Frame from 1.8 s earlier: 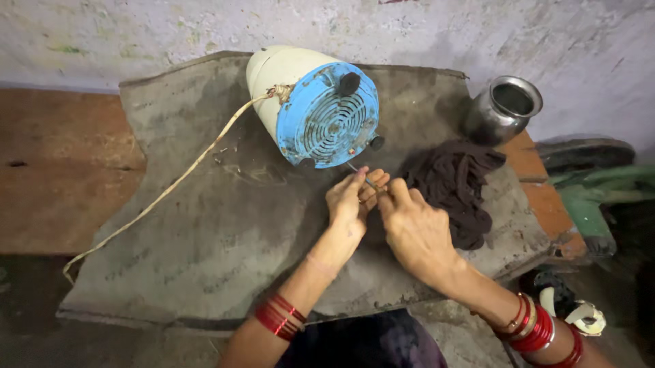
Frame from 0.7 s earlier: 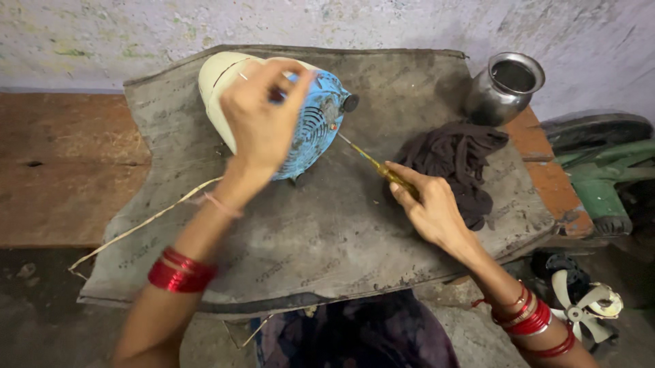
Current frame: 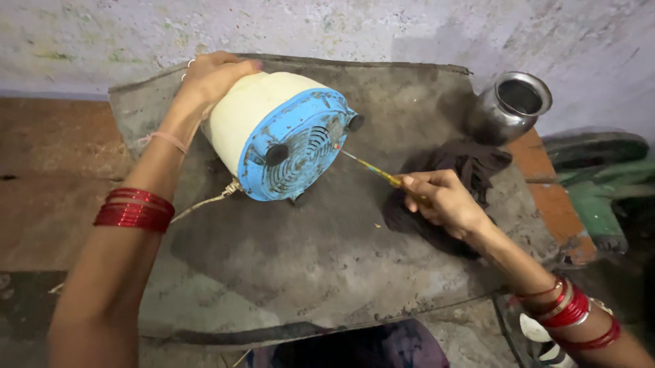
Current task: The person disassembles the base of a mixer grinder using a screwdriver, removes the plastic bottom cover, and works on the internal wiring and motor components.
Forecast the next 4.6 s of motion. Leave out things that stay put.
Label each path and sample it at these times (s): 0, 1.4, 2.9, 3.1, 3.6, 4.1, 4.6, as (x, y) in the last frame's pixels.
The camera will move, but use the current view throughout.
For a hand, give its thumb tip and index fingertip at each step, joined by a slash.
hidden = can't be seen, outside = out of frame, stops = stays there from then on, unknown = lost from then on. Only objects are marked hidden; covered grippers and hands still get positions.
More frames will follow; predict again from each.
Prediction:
yellow-handled screwdriver: (393, 181) (391, 171) (391, 169) (389, 166) (390, 167) (391, 169) (396, 169)
black rubber foot: (355, 123) (345, 112) stops
right hand: (408, 180)/(393, 184) (413, 173)/(392, 164) (393, 178)/(407, 164) (385, 176)/(407, 171) (377, 170)/(387, 170) (367, 165)/(381, 161) (359, 159)/(369, 155)

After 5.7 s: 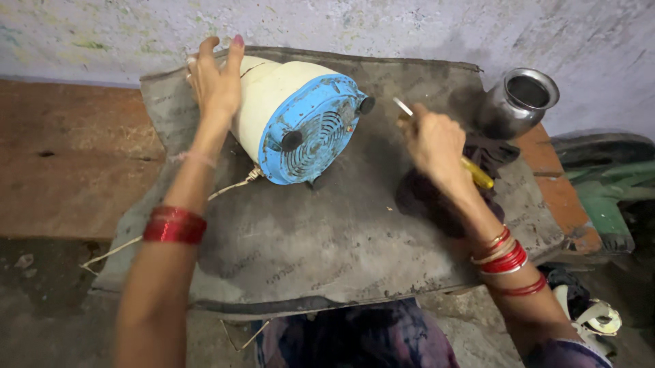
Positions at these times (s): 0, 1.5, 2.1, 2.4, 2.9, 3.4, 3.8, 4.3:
cream and blue mixer grinder base: (293, 120) (302, 106) (280, 67) (281, 66) (287, 71) stops
yellow-handled screwdriver: (444, 143) (396, 120) (426, 107) (434, 124) (422, 108) (404, 113) (411, 112) (430, 107)
black rubber foot: (366, 104) (366, 92) (347, 39) (350, 42) (354, 51) stops
left hand: (241, 41)/(216, 37) (295, 92)/(250, 60) (263, 22)/(235, 24) (268, 20)/(239, 23) (276, 29)/(246, 27) stops
right hand: (399, 120)/(409, 117) (399, 152)/(396, 122) (443, 116)/(455, 108) (478, 123)/(495, 117) (466, 100)/(471, 101) (440, 104)/(429, 110) (450, 105)/(440, 106) (471, 105)/(491, 98)

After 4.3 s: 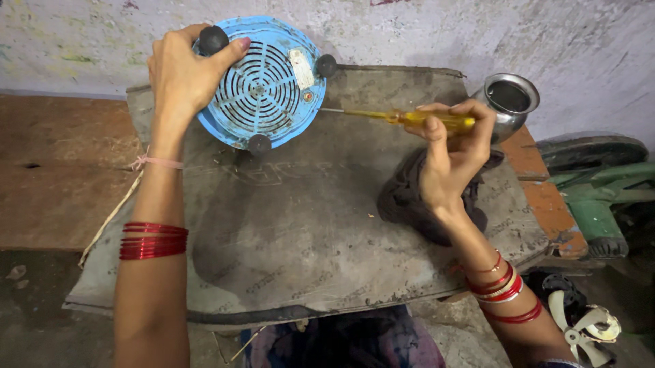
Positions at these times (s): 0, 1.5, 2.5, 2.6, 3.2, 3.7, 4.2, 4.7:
yellow-handled screwdriver: (397, 118) (374, 143) (382, 128) (384, 129) (382, 128) (381, 129) (377, 116) (376, 120)
right hand: (435, 115)/(454, 108) (394, 122)/(375, 101) (399, 138)/(409, 123) (401, 138)/(411, 123) (396, 137)/(407, 123) (395, 137)/(406, 124) (387, 132)/(397, 100) (392, 126)/(401, 105)

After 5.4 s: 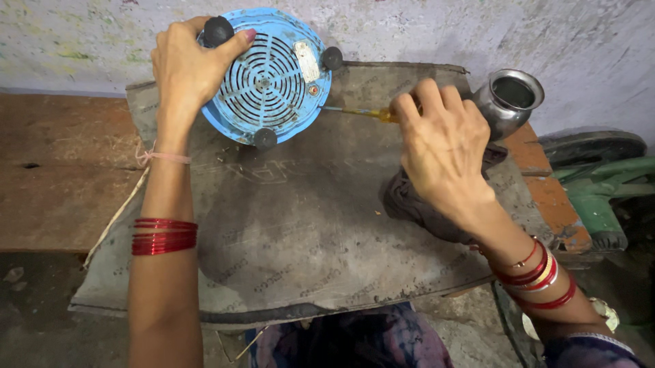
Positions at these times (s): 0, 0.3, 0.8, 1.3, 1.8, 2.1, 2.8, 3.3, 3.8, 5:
yellow-handled screwdriver: (386, 114) (399, 127) (390, 139) (384, 133) (383, 133) (378, 135) (382, 123) (366, 154) stops
black rubber foot: (332, 58) (328, 55) (329, 56) (329, 57) (329, 57) (330, 56) (332, 58) (329, 58) (325, 53) (342, 90)
left hand: (251, 37)/(224, 35) (246, 35)/(220, 35) (246, 34)/(220, 34) (247, 38)/(220, 37) (249, 37)/(222, 38) (249, 34)/(222, 31) (252, 36)/(224, 32) (251, 32)/(216, 21) (250, 27)/(210, 6) (290, 49)/(248, 23)
right hand: (410, 117)/(403, 110) (421, 140)/(419, 127) (402, 146)/(405, 137) (394, 141)/(395, 131) (392, 143)/(393, 131) (386, 143)/(386, 134) (394, 139)/(395, 129) (340, 164)/(329, 140) (279, 164)/(277, 160) (210, 171)/(196, 148)

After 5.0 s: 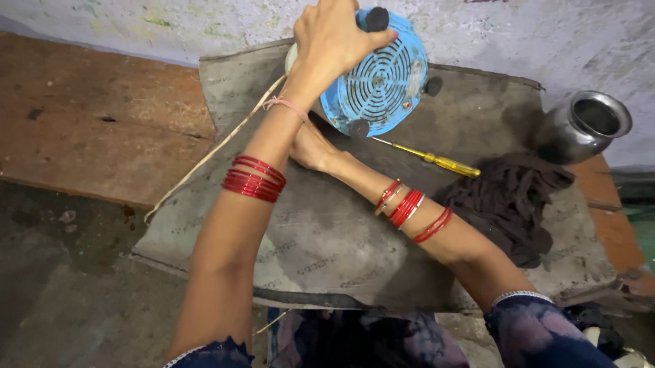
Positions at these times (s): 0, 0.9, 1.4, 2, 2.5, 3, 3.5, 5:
cream and blue mixer grinder base: (363, 74) (369, 91) (365, 104) (353, 103) (355, 108) (354, 107) (362, 111) (366, 104)
dark brown cloth: (504, 204) (504, 204) (504, 204) (504, 204) (504, 204) (504, 204) (504, 204) (474, 161)
black rubber foot: (433, 86) (433, 121) (430, 126) (426, 125) (424, 124) (424, 125) hidden hidden
left hand: (392, 36)/(354, 6) (436, 54)/(381, 57) (358, 66)/(359, 51) (359, 70)/(341, 44) (355, 75)/(342, 50) (377, 73)/(349, 49) (368, 63)/(359, 54) (385, 71)/(394, 68)
right hand: (276, 146)/(269, 121) (299, 170)/(282, 150) (437, 110)/(432, 104) (383, 124)/(407, 64) (427, 107)/(424, 89) (422, 109)/(418, 87) (476, 131)/(479, 130) (464, 89)/(463, 87)

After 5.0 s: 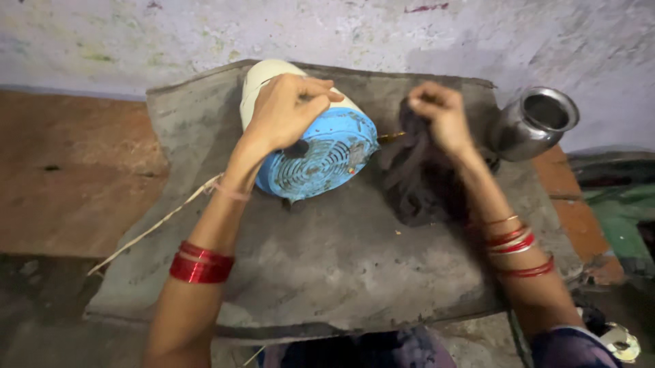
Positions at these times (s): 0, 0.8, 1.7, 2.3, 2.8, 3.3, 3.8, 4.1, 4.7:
yellow-handled screwdriver: (392, 135) (392, 135) (392, 135) (392, 135) (391, 136) (454, 72) (445, 94) (436, 119) (427, 118)
dark brown cloth: (428, 174) (411, 179) (411, 179) (468, 193) stops
black rubber foot: hidden (380, 136) (377, 124) (376, 147) (375, 148) (369, 161) (368, 164) (371, 166) (374, 159)
left hand: (322, 99)/(332, 93) (328, 98)/(337, 94) (327, 68)/(328, 95) (333, 96)/(331, 89) (322, 67)/(328, 81) (330, 111)/(331, 98) (328, 101)/(333, 100) (326, 86)/(336, 102) (262, 79)/(262, 95)
right hand: (411, 101)/(409, 99) (391, 132)/(380, 126) (383, 130)/(368, 122) (483, 131)/(496, 119) (409, 142)/(406, 129) (492, 78)/(489, 78) (491, 82)/(485, 75) (471, 84)/(471, 70) (457, 95)/(450, 97)

